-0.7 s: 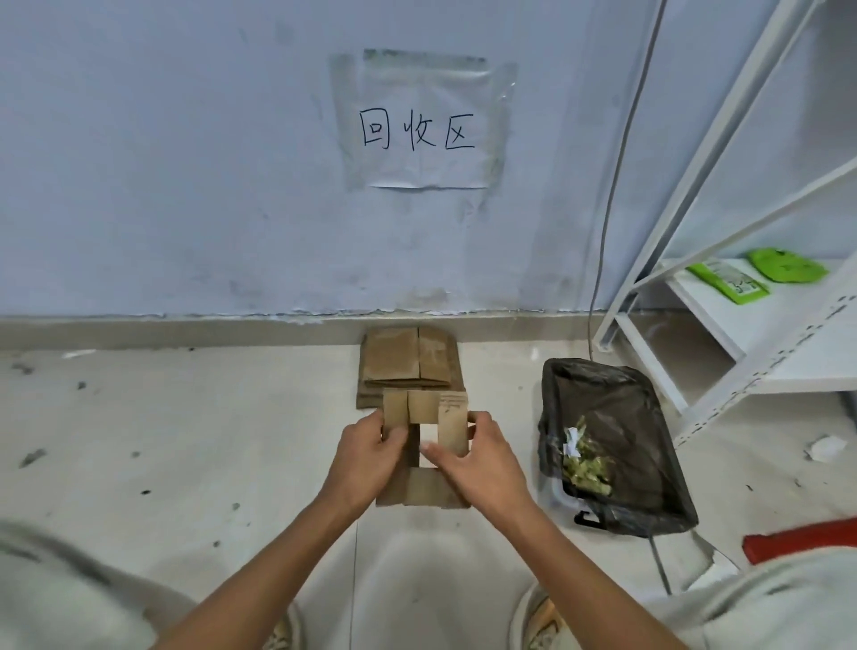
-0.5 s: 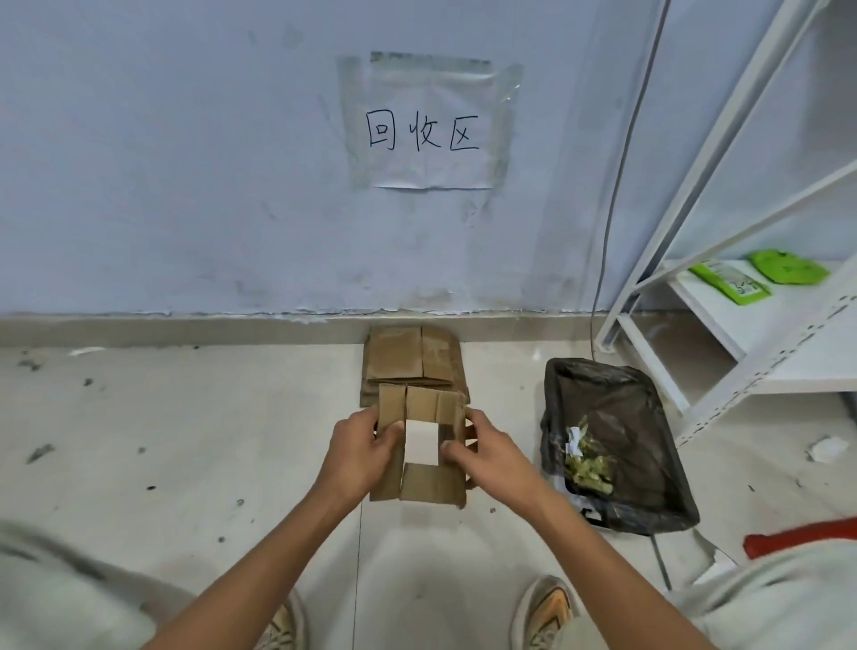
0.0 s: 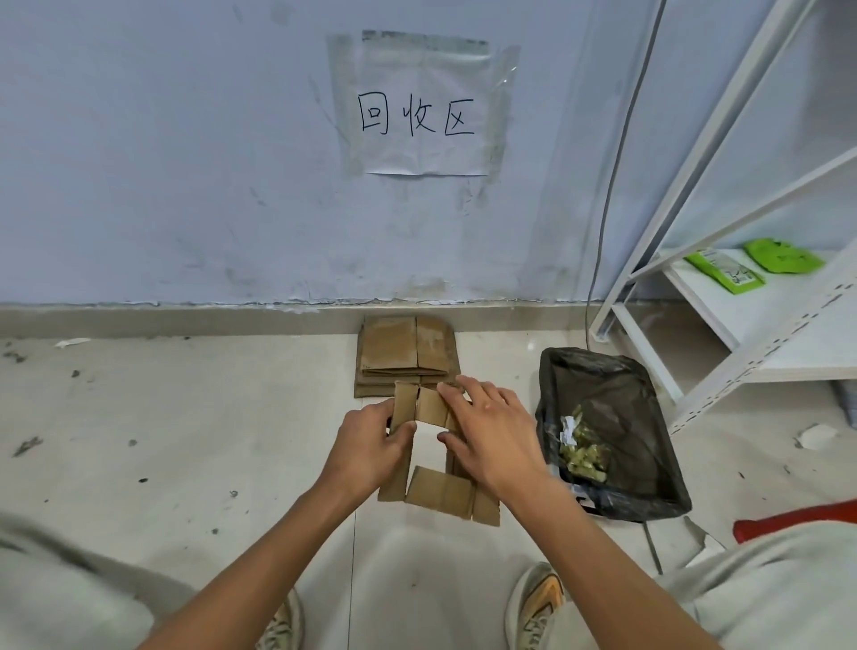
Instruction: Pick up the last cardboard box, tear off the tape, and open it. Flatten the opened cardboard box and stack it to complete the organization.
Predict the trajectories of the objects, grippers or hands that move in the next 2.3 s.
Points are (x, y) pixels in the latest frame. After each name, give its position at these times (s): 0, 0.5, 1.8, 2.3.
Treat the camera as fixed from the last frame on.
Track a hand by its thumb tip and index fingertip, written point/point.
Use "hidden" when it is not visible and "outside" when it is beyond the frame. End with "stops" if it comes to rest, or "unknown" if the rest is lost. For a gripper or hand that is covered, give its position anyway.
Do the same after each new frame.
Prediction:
small brown cardboard box: (434, 453) (435, 434) (408, 349) (406, 346)
left hand: (409, 418)/(413, 424) (407, 473)/(399, 444) (387, 346)/(355, 336) (383, 343)/(364, 334)
right hand: (438, 429)/(441, 386) (474, 372)/(471, 391) (454, 319)/(429, 335) (431, 343)/(450, 338)

